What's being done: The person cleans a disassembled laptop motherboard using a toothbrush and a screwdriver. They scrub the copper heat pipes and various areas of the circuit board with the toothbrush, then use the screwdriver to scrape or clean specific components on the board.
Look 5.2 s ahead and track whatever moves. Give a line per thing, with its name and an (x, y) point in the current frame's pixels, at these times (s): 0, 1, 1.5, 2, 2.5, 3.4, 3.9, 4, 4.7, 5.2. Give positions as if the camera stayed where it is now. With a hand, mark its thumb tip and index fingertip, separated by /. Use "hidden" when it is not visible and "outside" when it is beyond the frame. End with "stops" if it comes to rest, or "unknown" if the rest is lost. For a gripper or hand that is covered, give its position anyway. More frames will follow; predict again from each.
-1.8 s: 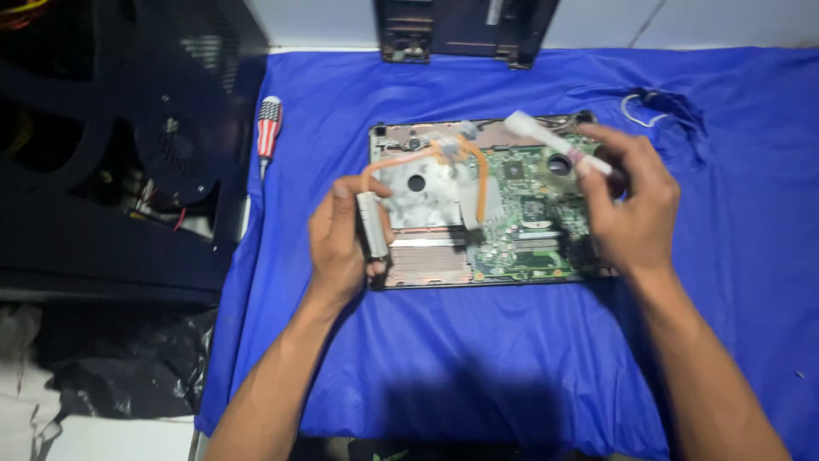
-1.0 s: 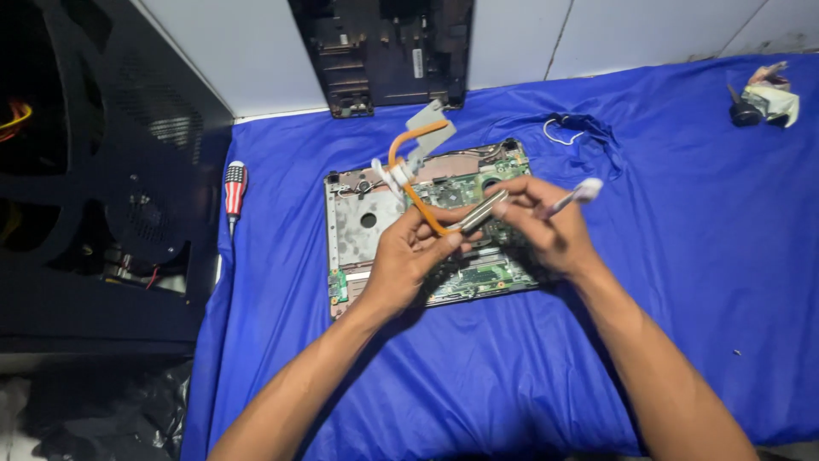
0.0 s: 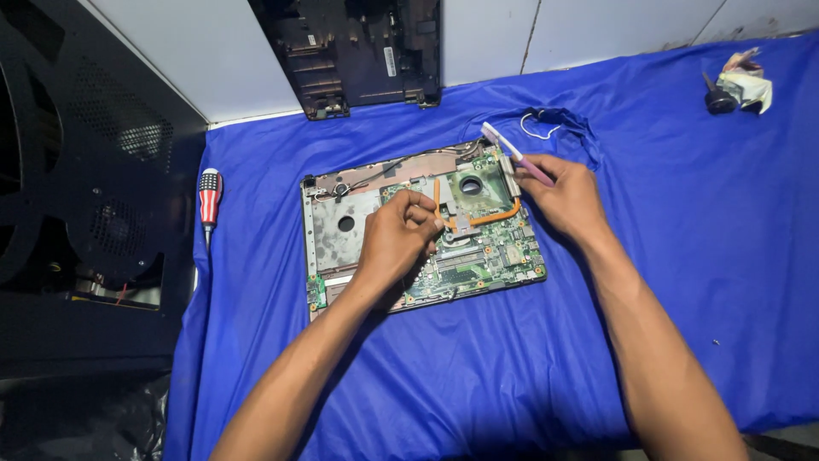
pink and white toothbrush: (523, 161) (513, 178) (513, 173) (521, 174) (533, 170) (525, 175) (519, 179) (517, 180) (499, 189) (506, 185)
left hand: (439, 224)/(432, 209) (431, 233)/(434, 219) (439, 240)/(438, 223) (422, 232)/(432, 214) (423, 235)/(423, 212) (425, 237)/(430, 221) (428, 239)/(434, 234) stops

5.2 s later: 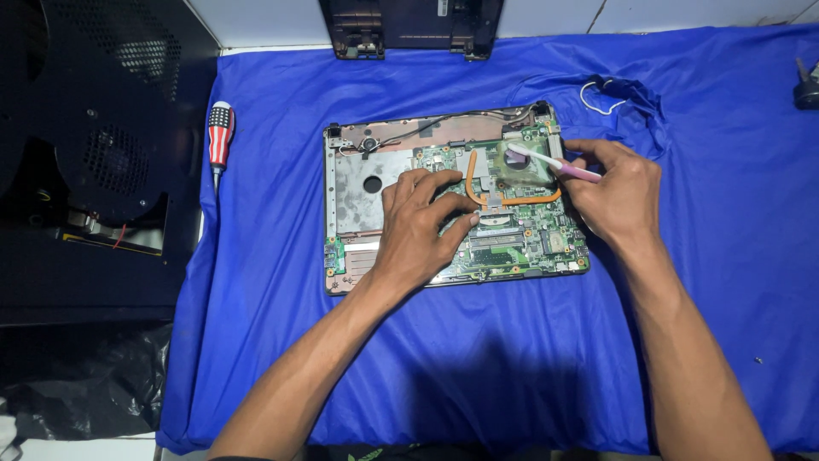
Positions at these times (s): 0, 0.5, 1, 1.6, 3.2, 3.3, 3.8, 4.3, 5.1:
copper heat pipe heatsink: (507, 201) (506, 202) (507, 202) (506, 202) (485, 205) (498, 207) (518, 207) (520, 203) (515, 199)
pink and white toothbrush: (563, 166) (565, 167) (566, 165) (565, 164) hidden hidden (610, 199) stops
stars-and-stripes screwdriver: (219, 145) (219, 145) (219, 145) (219, 145) (219, 145) (219, 145) (241, 149) (246, 166) (607, 134)
left hand: (474, 218)/(472, 212) (471, 215)/(471, 212) (472, 217)/(470, 214) (475, 219)/(472, 214) (471, 218)/(484, 201) (472, 217)/(485, 200) (487, 222)/(499, 203) (480, 226)/(484, 206) (478, 214)/(496, 195)
right hand: (558, 165)/(567, 146) (553, 175)/(569, 143) (552, 174)/(569, 141) (552, 177)/(567, 143) (462, 152)/(472, 108) (387, 152)/(388, 112) (214, 134)/(228, 98) (239, 134)/(234, 106) (616, 115)/(670, 71)

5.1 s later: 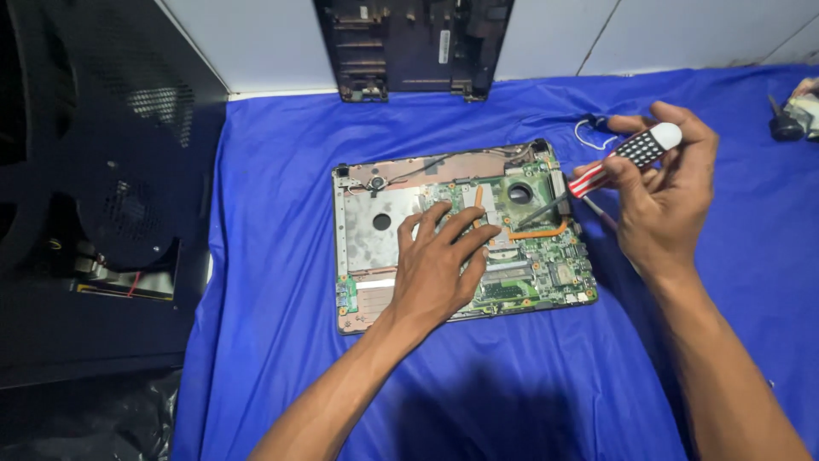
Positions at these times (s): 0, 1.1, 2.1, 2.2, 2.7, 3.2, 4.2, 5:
stars-and-stripes screwdriver: (601, 174) (579, 198) (572, 201) (569, 197) (568, 196) (568, 194) (571, 199) (569, 202)
right hand: (607, 155)/(655, 117) (569, 191)/(620, 131) (601, 188)/(607, 136) (596, 187)/(605, 140) (588, 187)/(602, 140) (586, 186)/(604, 139) (605, 185)/(600, 142) (589, 191)/(606, 139)

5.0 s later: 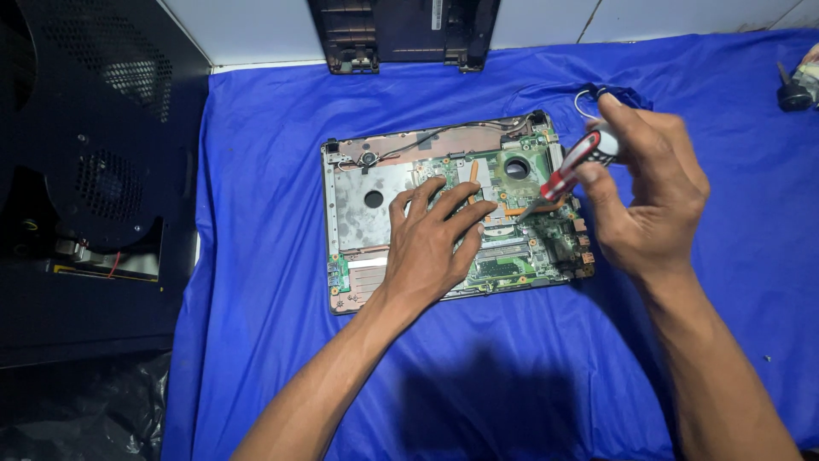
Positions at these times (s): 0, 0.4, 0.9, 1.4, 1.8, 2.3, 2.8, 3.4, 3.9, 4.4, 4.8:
right hand: (590, 161)/(609, 103) (593, 165)/(602, 104) (577, 166)/(609, 126) (576, 160)/(616, 93) (591, 161)/(615, 93) (583, 166)/(604, 104) (582, 166)/(604, 108) (588, 169)/(598, 115) (596, 160)/(604, 112) (598, 163)/(597, 114) (597, 162)/(603, 105)

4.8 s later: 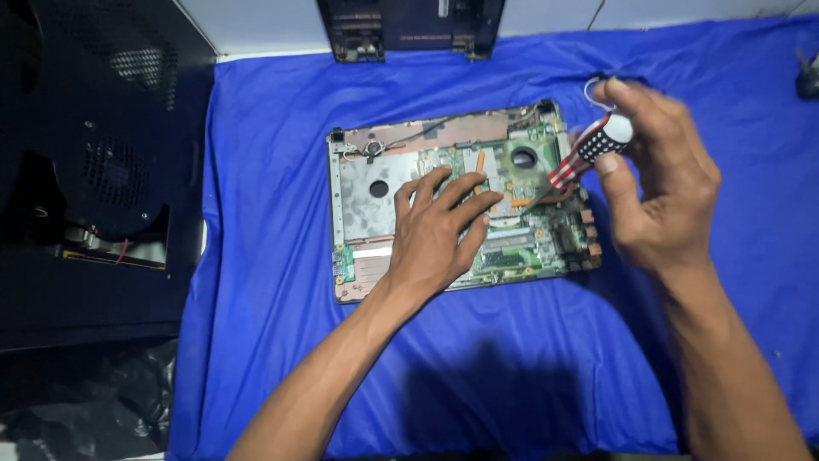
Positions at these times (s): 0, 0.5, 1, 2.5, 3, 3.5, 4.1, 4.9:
copper heat pipe heatsink: (516, 202) (516, 204) (516, 205) (517, 201) (517, 206) (517, 206) (493, 172) (513, 197)
stars-and-stripes screwdriver: (578, 160) (576, 161) (572, 162) (574, 158) (578, 172) (579, 170) (530, 217) (435, 147)
left hand: (481, 218)/(499, 197) (482, 215)/(499, 196) (482, 217)/(499, 197) (482, 217)/(500, 197) (480, 219)/(500, 198) (481, 218)/(499, 198) (532, 245)/(537, 189) (463, 181)/(431, 118)
right hand: (608, 149)/(615, 90) (602, 155)/(612, 91) (578, 163)/(600, 102) (577, 162)/(604, 91) (569, 162)/(600, 102) (548, 169)/(629, 96) (516, 250)/(584, 193) (516, 197)/(533, 128)

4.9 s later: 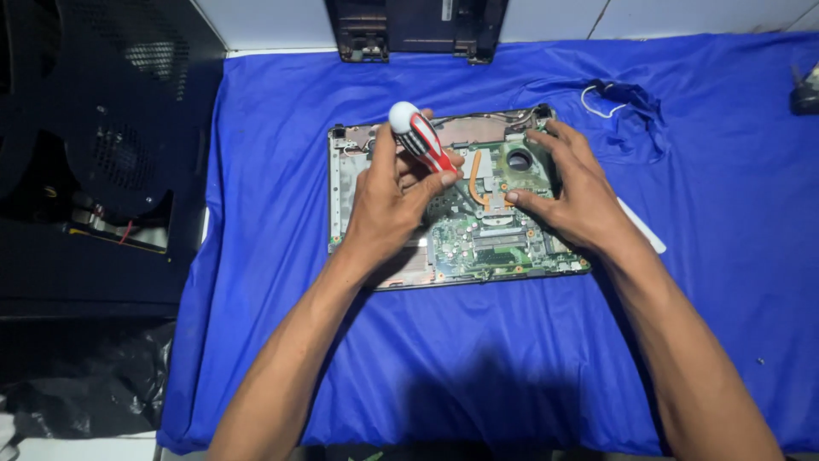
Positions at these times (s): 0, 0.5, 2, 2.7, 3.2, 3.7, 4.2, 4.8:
stars-and-stripes screwdriver: (429, 147) (441, 151) (450, 163) (450, 163) (452, 165) (448, 157) (453, 165) (450, 165)
left hand: (456, 180)/(426, 120) (466, 182)/(440, 120) (469, 189)/(445, 132) (472, 192)/(451, 136) stops

